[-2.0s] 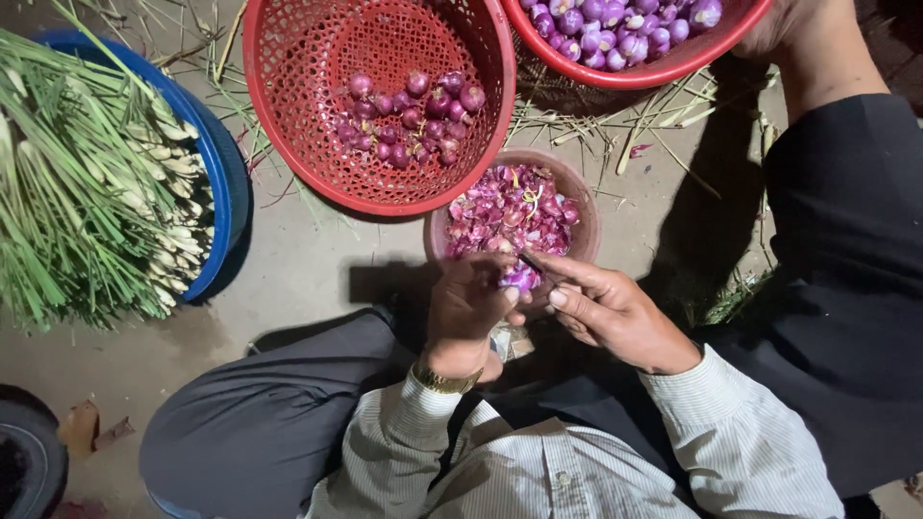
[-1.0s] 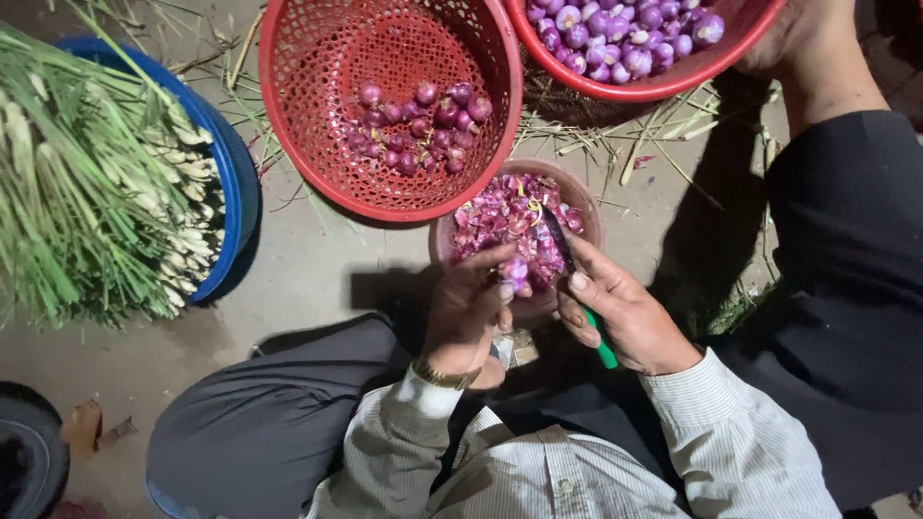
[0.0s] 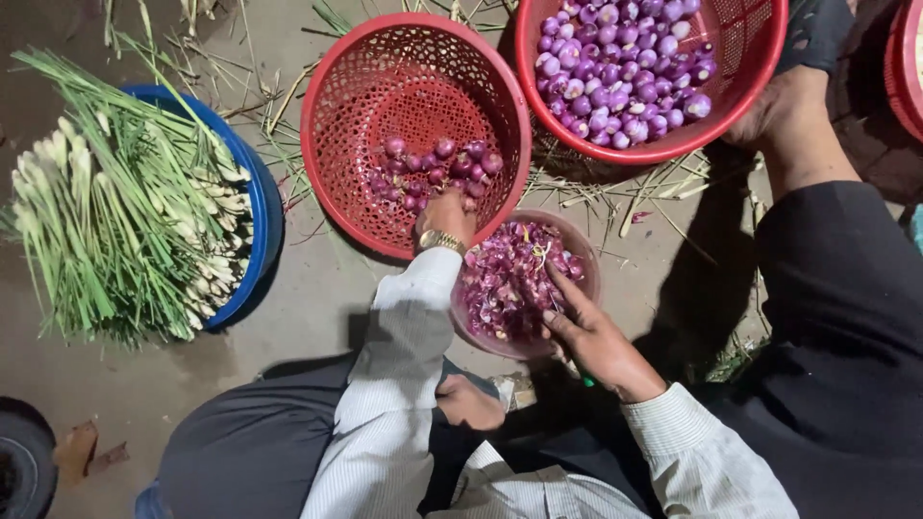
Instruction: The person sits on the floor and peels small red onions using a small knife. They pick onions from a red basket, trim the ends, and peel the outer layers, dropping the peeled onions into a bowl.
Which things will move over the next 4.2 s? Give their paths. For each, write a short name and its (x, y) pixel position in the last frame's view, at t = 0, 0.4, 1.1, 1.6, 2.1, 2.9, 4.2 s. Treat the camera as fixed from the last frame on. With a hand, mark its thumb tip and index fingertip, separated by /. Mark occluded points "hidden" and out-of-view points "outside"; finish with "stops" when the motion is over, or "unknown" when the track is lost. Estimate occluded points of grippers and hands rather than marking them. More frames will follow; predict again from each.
small knife with green handle: (568, 332) (564, 325) (553, 341) (552, 359) (564, 354) (553, 354) (564, 349)
small red onion: hidden (488, 258) (504, 323) (508, 336) (519, 325) (511, 326) (521, 320)
left hand: (472, 214)/(461, 206) (492, 255)/(492, 227) (520, 341)/(515, 298) (523, 349)/(510, 327) (516, 329)/(514, 301) (523, 331)/(505, 318) (511, 323)/(511, 311)
right hand: (547, 315)/(547, 261) (565, 317)/(549, 270) (558, 372)/(535, 307) (554, 379)/(529, 320) (553, 342)/(536, 302) (549, 374)/(529, 316) (560, 349)/(542, 307)

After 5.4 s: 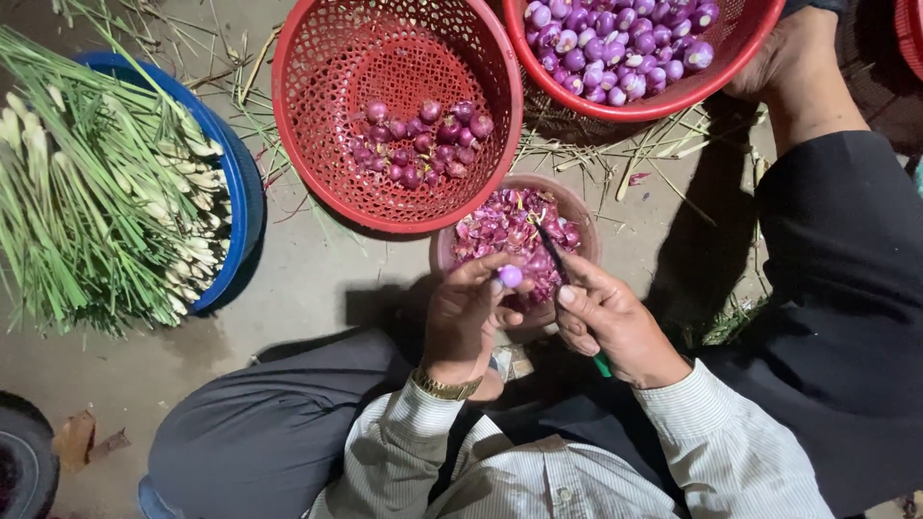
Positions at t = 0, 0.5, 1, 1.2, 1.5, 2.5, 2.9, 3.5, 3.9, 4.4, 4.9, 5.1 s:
small knife with green handle: (571, 296) (575, 290) (564, 296) (569, 302) (563, 300) (546, 325) (554, 321) (570, 313) (557, 319) (557, 326) (565, 314) (560, 328)
small red onion: (509, 275) (574, 115) hidden hidden hidden hidden hidden hidden hidden hidden hidden hidden
small red onion: (411, 176) (421, 174) (428, 172) (429, 172) (496, 232) (510, 305) (516, 302) (483, 274) (498, 284) (518, 303) (500, 286) (509, 293)
left hand: (497, 279)/(506, 254) (484, 156)/(473, 129) (429, 188)/(418, 164) (441, 180)/(430, 169) (511, 252)/(500, 207) (531, 320)/(503, 293) (530, 316)/(501, 292) (494, 289)/(476, 253) (512, 300)/(492, 269) (540, 315)/(517, 296) (469, 279)/(488, 266) (516, 306)/(503, 273)
right hand: (566, 293)/(554, 246) (568, 271)/(559, 237) (556, 285)/(547, 245) (553, 287)/(544, 241) (565, 296)/(546, 248) (550, 337)/(524, 287) (549, 322)/(532, 287) (565, 310)/(550, 261) (551, 332)/(532, 273) (545, 326)/(528, 284) (554, 310)/(541, 250) (552, 335)/(530, 266)

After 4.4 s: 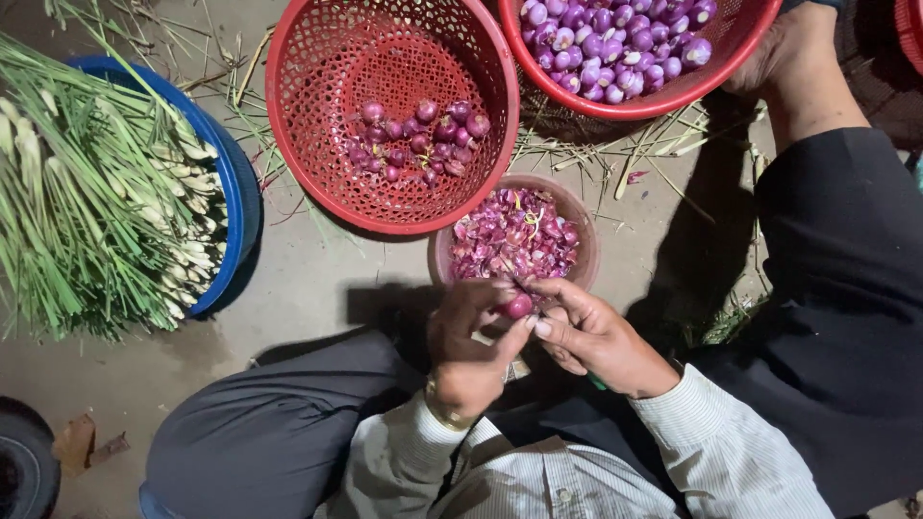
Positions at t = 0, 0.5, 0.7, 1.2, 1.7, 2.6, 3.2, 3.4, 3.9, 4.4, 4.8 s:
small knife with green handle: (555, 326) (563, 313) (558, 328) (559, 325) (561, 314) (551, 313) (552, 312) (549, 314) (550, 315) (561, 308) (562, 319)
small red onion: (516, 303) (498, 285) (508, 293) (512, 294) (515, 293) (504, 292) (506, 291) (505, 296) (503, 295) (518, 293) (515, 294)
left hand: (539, 315)/(515, 296) (467, 279)/(486, 266) (514, 305)/(501, 272) (509, 298)/(502, 277) (506, 295)/(501, 281) (509, 297)/(491, 280) (512, 302)/(491, 284) (515, 300)/(492, 284) (514, 306)/(490, 287) (518, 306)/(507, 277) (522, 307)/(506, 269)
right hand: (543, 325)/(526, 283) (552, 310)/(539, 249) (550, 335)/(528, 265) (563, 332)/(543, 273) (561, 316)/(542, 267) (548, 341)/(528, 278) (552, 334)/(532, 274) (549, 334)/(527, 284) (552, 336)/(527, 282) (559, 311)/(539, 267) (562, 324)/(542, 272)

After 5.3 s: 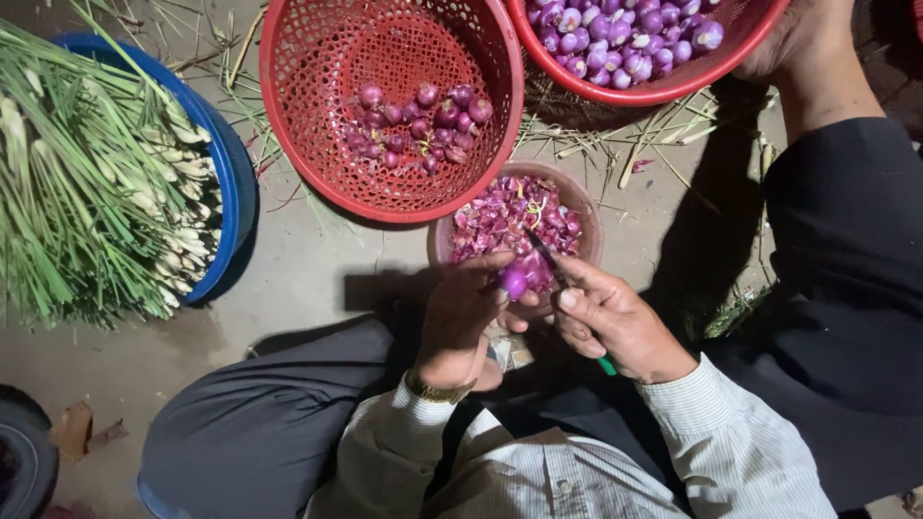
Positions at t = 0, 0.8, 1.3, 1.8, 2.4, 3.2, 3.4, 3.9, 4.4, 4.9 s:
small knife with green handle: (568, 297) (569, 286) (572, 283) (562, 279) (552, 312) (540, 308) (551, 310) (568, 297) (542, 308) (556, 313)
small red onion: (513, 281) (564, 152) hidden hidden hidden hidden hidden hidden hidden hidden
small red onion: (371, 94) (371, 94) (382, 100) (456, 142) (500, 286) (507, 292) (518, 294) (489, 267) (503, 276) (521, 293)
left hand: (505, 290)/(509, 261) (535, 169)/(525, 132) (390, 112)/(381, 99) (453, 157)/(450, 122) (515, 303)/(501, 271) (519, 300)/(494, 286) (533, 305)/(508, 288) (477, 276)/(486, 243) (513, 294)/(494, 267) (538, 308)/(518, 281)
right hand: (568, 297)/(554, 253) (562, 269)/(560, 223) (540, 273)/(546, 224) (558, 277)/(546, 227) (548, 343)/(521, 275) (543, 323)/(521, 275) (546, 314)/(528, 280) (562, 292)/(552, 234) (543, 332)/(523, 269) (548, 306)/(533, 263)

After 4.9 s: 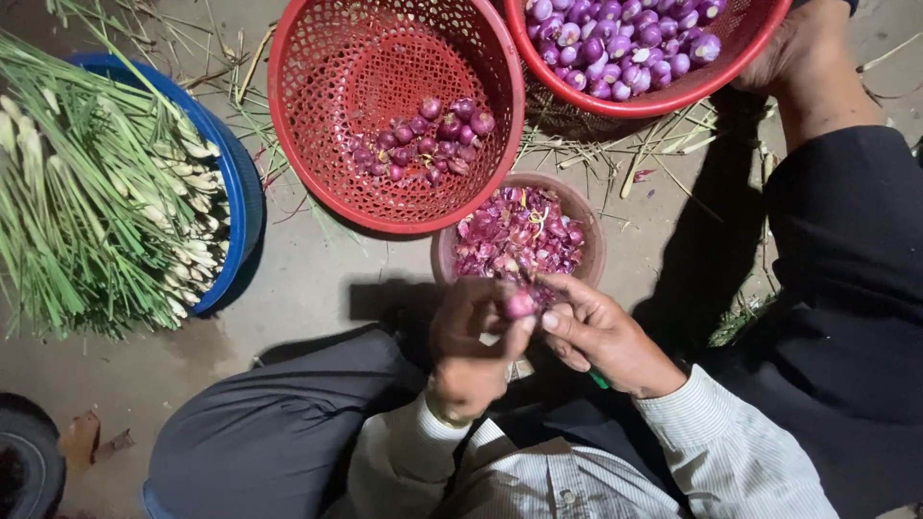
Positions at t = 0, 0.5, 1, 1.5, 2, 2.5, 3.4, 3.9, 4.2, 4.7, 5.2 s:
left hand: (538, 318)/(519, 290) (508, 299)/(501, 274) (510, 304)/(504, 278) (516, 303)/(507, 279) (525, 302)/(501, 271) (524, 304)/(495, 281) (516, 307)/(502, 278) (529, 307)/(504, 287) (519, 303)/(503, 276) (528, 308)/(503, 286) (513, 303)/(504, 267)
right hand: (549, 316)/(534, 273) (556, 332)/(534, 265) (561, 326)/(541, 273) (562, 320)/(542, 275) (557, 343)/(532, 276) (556, 343)/(534, 275) (564, 337)/(539, 270) (557, 338)/(529, 289) (565, 313)/(544, 265) (557, 338)/(528, 287) (572, 325)/(547, 264)

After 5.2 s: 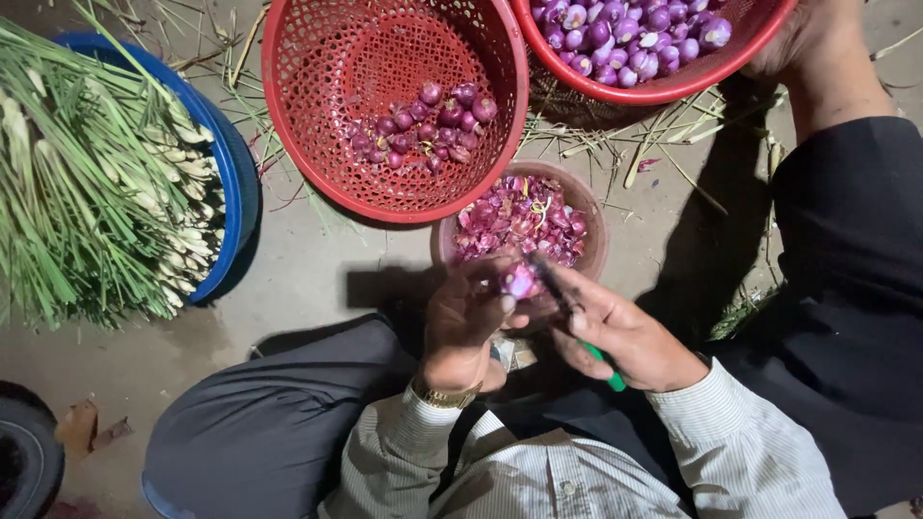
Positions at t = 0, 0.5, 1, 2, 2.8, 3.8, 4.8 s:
small knife with green handle: (573, 317) (559, 320) (562, 321) (579, 280) (576, 276) (551, 316) (551, 318)
small red onion: (516, 283) (516, 288) (514, 292) (496, 264) hidden hidden hidden
small red onion: (402, 120) (402, 120) (402, 120) (402, 120) hidden (508, 285) (509, 300)
left hand: (513, 297)/(503, 260) (511, 295)/(495, 275) (520, 305)/(506, 276) (477, 257)/(500, 242) (409, 137)/(406, 121) (503, 292)/(497, 259) (528, 308)/(504, 291)
right hand: (573, 320)/(548, 257) (558, 333)/(534, 272) (560, 332)/(535, 265) (577, 268)/(572, 218) (538, 284)/(552, 226) (558, 314)/(530, 270) (550, 331)/(524, 282)

